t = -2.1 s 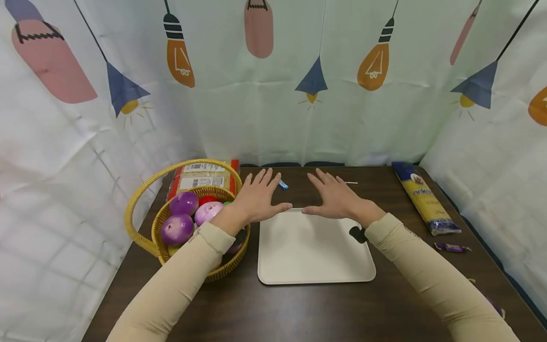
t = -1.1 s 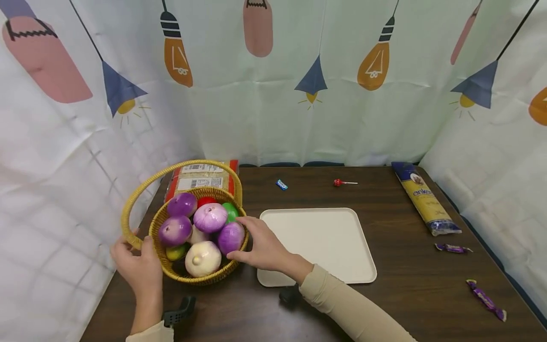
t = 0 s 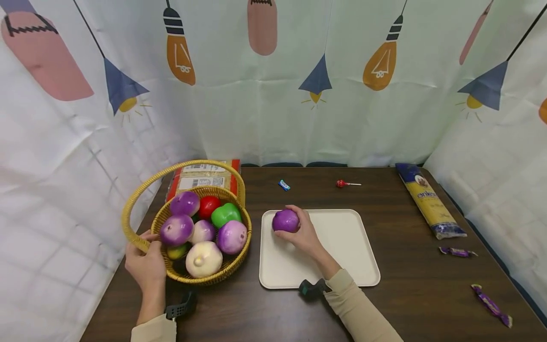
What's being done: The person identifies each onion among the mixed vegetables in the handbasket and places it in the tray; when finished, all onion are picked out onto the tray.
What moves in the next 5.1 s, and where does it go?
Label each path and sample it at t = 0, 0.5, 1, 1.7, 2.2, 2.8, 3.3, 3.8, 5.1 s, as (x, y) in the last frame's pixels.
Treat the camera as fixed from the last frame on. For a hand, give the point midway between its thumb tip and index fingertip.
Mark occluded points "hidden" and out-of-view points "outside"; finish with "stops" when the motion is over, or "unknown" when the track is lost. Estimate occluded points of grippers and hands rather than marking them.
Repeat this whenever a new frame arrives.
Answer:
purple onion: (232, 237) (232, 237) (232, 237) (229, 239) (236, 230) (289, 212) (318, 211) (314, 219) (312, 223)
right hand: (273, 221) (272, 223) (269, 220) (213, 240) (220, 231) (276, 212) (309, 211) (305, 220) (184, 267)

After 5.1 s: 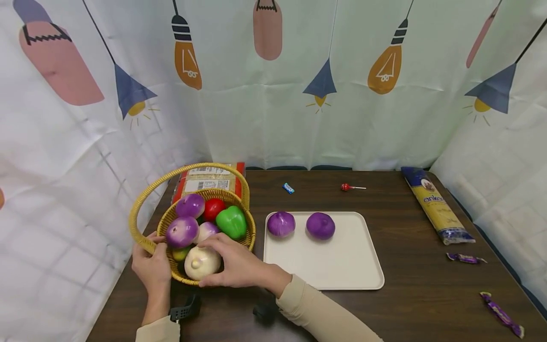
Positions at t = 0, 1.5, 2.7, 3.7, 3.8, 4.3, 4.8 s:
white onion: (203, 263) (324, 223) (352, 227) stops
right hand: (188, 268) (311, 224) (347, 225) (201, 243) (192, 239) (163, 237) (168, 237)

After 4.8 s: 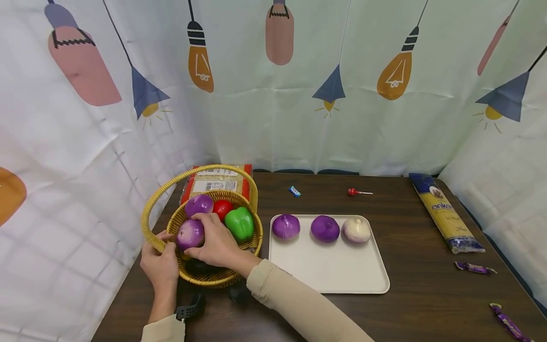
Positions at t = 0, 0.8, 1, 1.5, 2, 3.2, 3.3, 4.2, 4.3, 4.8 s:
purple onion: (191, 235) (278, 252) (285, 254) (287, 258) (285, 258) (281, 267) stops
white and purple onion: (214, 236) (214, 236) (214, 236) (214, 236) (214, 236) (209, 236) (209, 236) (205, 239) (208, 239) (267, 239)
right hand: (177, 235) (266, 254) (274, 258) (279, 265) (281, 256) (194, 236) (192, 238) (189, 241) (193, 241) (252, 239)

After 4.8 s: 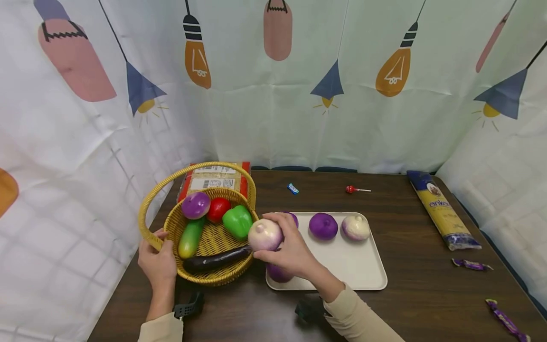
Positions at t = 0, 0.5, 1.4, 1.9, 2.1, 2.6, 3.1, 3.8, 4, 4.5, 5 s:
white and purple onion: (265, 237) (316, 247) (319, 258) stops
purple onion: (196, 205) (196, 205) (196, 205) (196, 205) (196, 205) (196, 205) (189, 212) (209, 221) (234, 231) (299, 232) (348, 234)
right hand: (250, 237) (307, 248) (316, 243) (218, 223) (196, 214) (186, 203) (177, 210) (193, 219) (218, 229) (285, 231) (339, 235)

